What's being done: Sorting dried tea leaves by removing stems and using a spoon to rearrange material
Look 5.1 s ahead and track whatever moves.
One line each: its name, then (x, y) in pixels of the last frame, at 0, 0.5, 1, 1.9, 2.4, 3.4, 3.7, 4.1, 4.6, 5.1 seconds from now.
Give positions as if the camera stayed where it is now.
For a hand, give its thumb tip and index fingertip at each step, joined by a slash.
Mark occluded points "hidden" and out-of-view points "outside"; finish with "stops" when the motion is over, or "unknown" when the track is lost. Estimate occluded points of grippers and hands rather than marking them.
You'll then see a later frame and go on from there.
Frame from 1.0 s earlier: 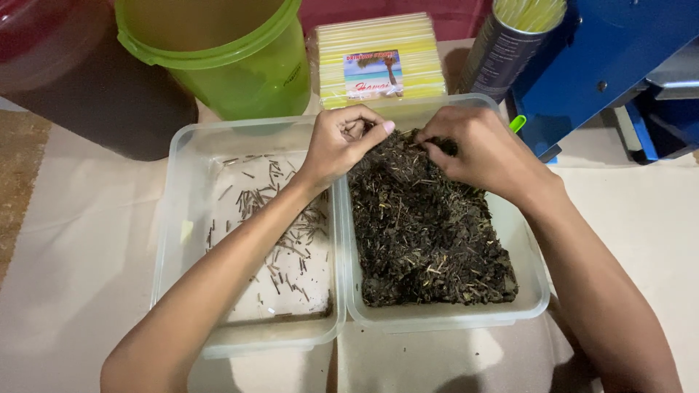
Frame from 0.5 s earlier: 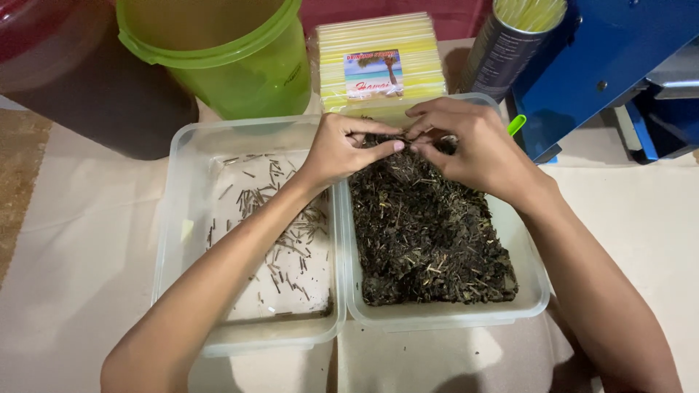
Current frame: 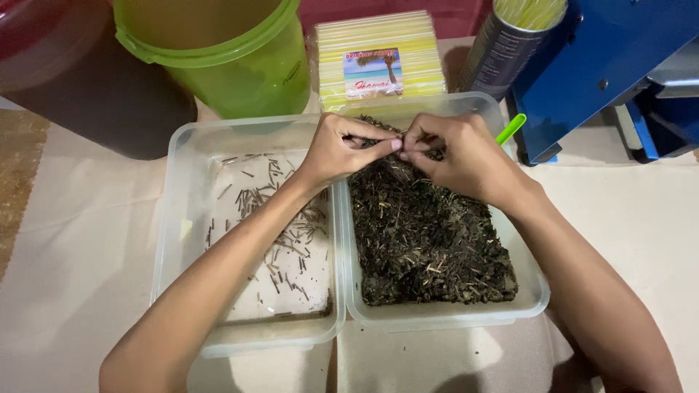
left hand: (400, 145)/(403, 137) (387, 134)/(392, 127) (387, 136)/(389, 127) (390, 145)/(392, 138) (388, 142)/(391, 138) (385, 138)/(388, 134) (386, 138)/(390, 133) (389, 131)/(391, 124) (389, 139)/(394, 126) (388, 137)/(392, 122)
right hand: (412, 159)/(408, 148) (409, 169)/(404, 170) (431, 138)/(424, 132) (421, 142)/(414, 139) (414, 149)/(408, 136) (435, 145)/(433, 141) (429, 155)/(422, 140) (428, 141)/(421, 136) (424, 147)/(423, 143) (429, 144)/(430, 128)

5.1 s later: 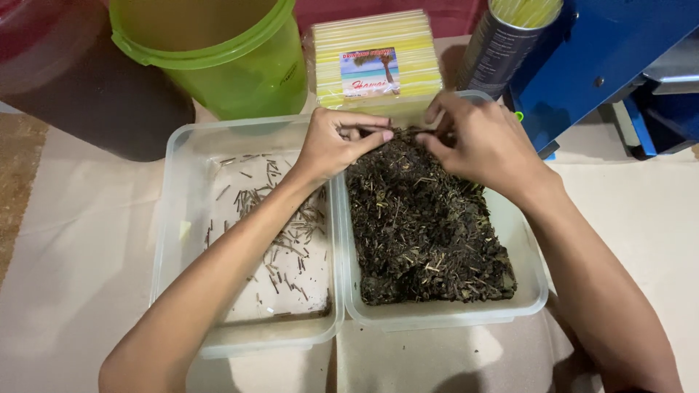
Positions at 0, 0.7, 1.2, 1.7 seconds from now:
right hand: (426, 142)/(427, 126) (431, 165)/(436, 158) (416, 156)/(414, 148) (413, 151)/(406, 145)

